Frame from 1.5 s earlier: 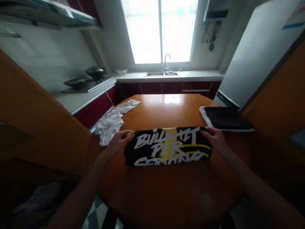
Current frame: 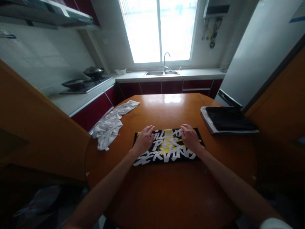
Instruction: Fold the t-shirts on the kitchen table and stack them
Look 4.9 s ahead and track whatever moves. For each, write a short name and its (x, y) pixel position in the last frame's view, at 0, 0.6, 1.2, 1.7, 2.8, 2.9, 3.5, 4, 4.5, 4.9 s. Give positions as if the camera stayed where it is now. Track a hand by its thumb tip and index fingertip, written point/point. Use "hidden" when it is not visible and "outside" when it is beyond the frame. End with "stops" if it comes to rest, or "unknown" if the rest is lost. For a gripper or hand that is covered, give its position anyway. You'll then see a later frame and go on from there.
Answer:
black t-shirt with white and yellow print: (168, 146) (167, 146) (167, 146) (167, 146) (167, 146) (167, 146) (168, 146) (169, 145) (179, 144) (181, 144)
left hand: (154, 134)/(155, 127) (170, 144)/(171, 135) (165, 142)/(164, 133) (150, 136)/(147, 129) (148, 136)/(142, 130) (144, 136)/(138, 130) (139, 144)/(134, 147) (147, 140)/(142, 138) (168, 151)/(168, 140) (161, 141)/(163, 140)
right hand: (183, 131)/(180, 127) (171, 142)/(170, 133) (185, 134)/(187, 128) (186, 134)/(189, 126) (184, 134)/(186, 128) (185, 134)/(188, 127) (168, 143)/(165, 139) (162, 151)/(159, 153) (167, 141)/(166, 144) (178, 135)/(177, 138)

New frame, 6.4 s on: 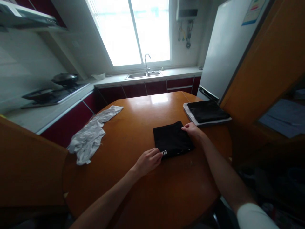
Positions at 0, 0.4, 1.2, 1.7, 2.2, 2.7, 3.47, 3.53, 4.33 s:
black t-shirt with white and yellow print: (173, 140) (172, 140) (171, 141) (171, 141) (173, 140) (173, 140) (163, 143) (163, 143) (167, 123)
left hand: (161, 157)/(162, 159) (161, 146)/(164, 145) (160, 133)/(160, 126) (173, 147)/(173, 136) (166, 151)/(169, 142) (165, 146)/(169, 141) (162, 139)/(160, 131) (163, 140)/(160, 130) (169, 123)/(164, 105)
right hand: (181, 128)/(183, 131) (180, 124)/(179, 122) (174, 130)/(177, 123) (175, 130)/(177, 123) (181, 125)/(183, 123) (179, 133)/(181, 133) (165, 141)/(160, 131) (167, 139)/(162, 131) (181, 117)/(177, 118)

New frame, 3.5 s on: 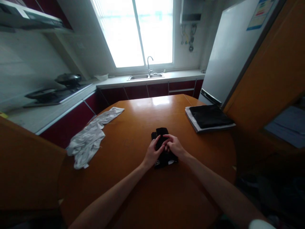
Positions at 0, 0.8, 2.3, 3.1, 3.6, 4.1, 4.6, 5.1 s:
black t-shirt with white and yellow print: (164, 148) (170, 128) (206, 116) (205, 114) (203, 117) stops
left hand: (164, 145)/(161, 135) (171, 129)/(166, 109) (202, 116)/(196, 105) (201, 125)/(200, 117) (157, 133)/(155, 127) (142, 140)/(140, 134) (139, 142)/(140, 136) (105, 142)/(101, 139)
right hand: (168, 145)/(163, 135) (183, 122)/(179, 123) (213, 106)/(215, 105) (214, 107)/(216, 103) (172, 127)/(170, 124) (158, 137)/(157, 133) stops

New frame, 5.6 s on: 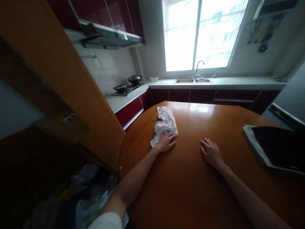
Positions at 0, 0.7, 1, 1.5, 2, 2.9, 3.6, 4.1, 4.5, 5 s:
white t-shirt: (165, 126) (181, 135) (179, 136) (186, 138) (193, 141) (180, 145) (179, 144) (189, 147) (189, 149) (185, 143)
left hand: (175, 143)/(176, 135) (172, 136)/(174, 131) (168, 131)/(170, 127) (199, 164)/(206, 163) (187, 149)/(188, 146) (171, 158)/(170, 147) (169, 146)/(170, 142) (169, 144)/(168, 141) (173, 155)/(175, 156) (160, 135)/(160, 139)
right hand: (202, 147)/(201, 141) (193, 154)/(187, 148) (195, 149)/(190, 147) (202, 143)/(201, 141) (214, 142)/(213, 140) (178, 130)/(173, 124) (193, 151)/(193, 150) (220, 145)/(219, 143) (214, 154)/(206, 145) (213, 153)/(210, 154)

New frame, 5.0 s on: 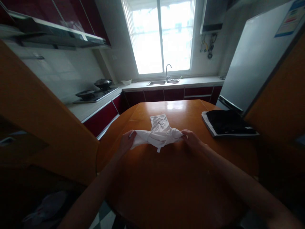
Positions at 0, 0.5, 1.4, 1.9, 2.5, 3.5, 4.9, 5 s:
white t-shirt: (159, 134) (160, 130) (163, 115) (165, 91) (162, 120) (162, 123) (164, 133) (164, 134)
left hand: (136, 132)/(137, 136) (128, 124)/(130, 127) (141, 110)/(140, 111) (139, 96)/(142, 96) (135, 133)/(138, 132) (151, 139)/(151, 141) (118, 147)/(116, 143) (117, 156)/(115, 147)
right hand: (181, 136)/(180, 138) (196, 123)/(193, 123) (186, 103)/(187, 103) (189, 89)/(186, 86) (195, 126)/(192, 127) (182, 130)/(180, 130) (193, 138)/(192, 135) (193, 139)/(192, 134)

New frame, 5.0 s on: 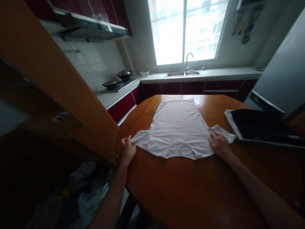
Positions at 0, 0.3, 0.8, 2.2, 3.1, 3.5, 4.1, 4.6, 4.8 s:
white t-shirt: (178, 128) (179, 129) (185, 146) (182, 146) (182, 145) (184, 140) stops
left hand: (132, 143)/(132, 134) (156, 136)/(159, 132) (160, 150)/(162, 141) (167, 108)/(168, 105) (177, 108)/(175, 105) (181, 109)/(181, 105) (165, 133)/(165, 126) (155, 144)/(155, 134) (165, 130)/(163, 122)
right hand: (211, 139)/(209, 133) (203, 140)/(201, 133) (214, 162)/(213, 153) (202, 110)/(203, 106) (199, 109)/(202, 106) (197, 108)/(199, 105) (209, 140)/(211, 130) (220, 151)/(222, 141) (210, 135)/(212, 127)

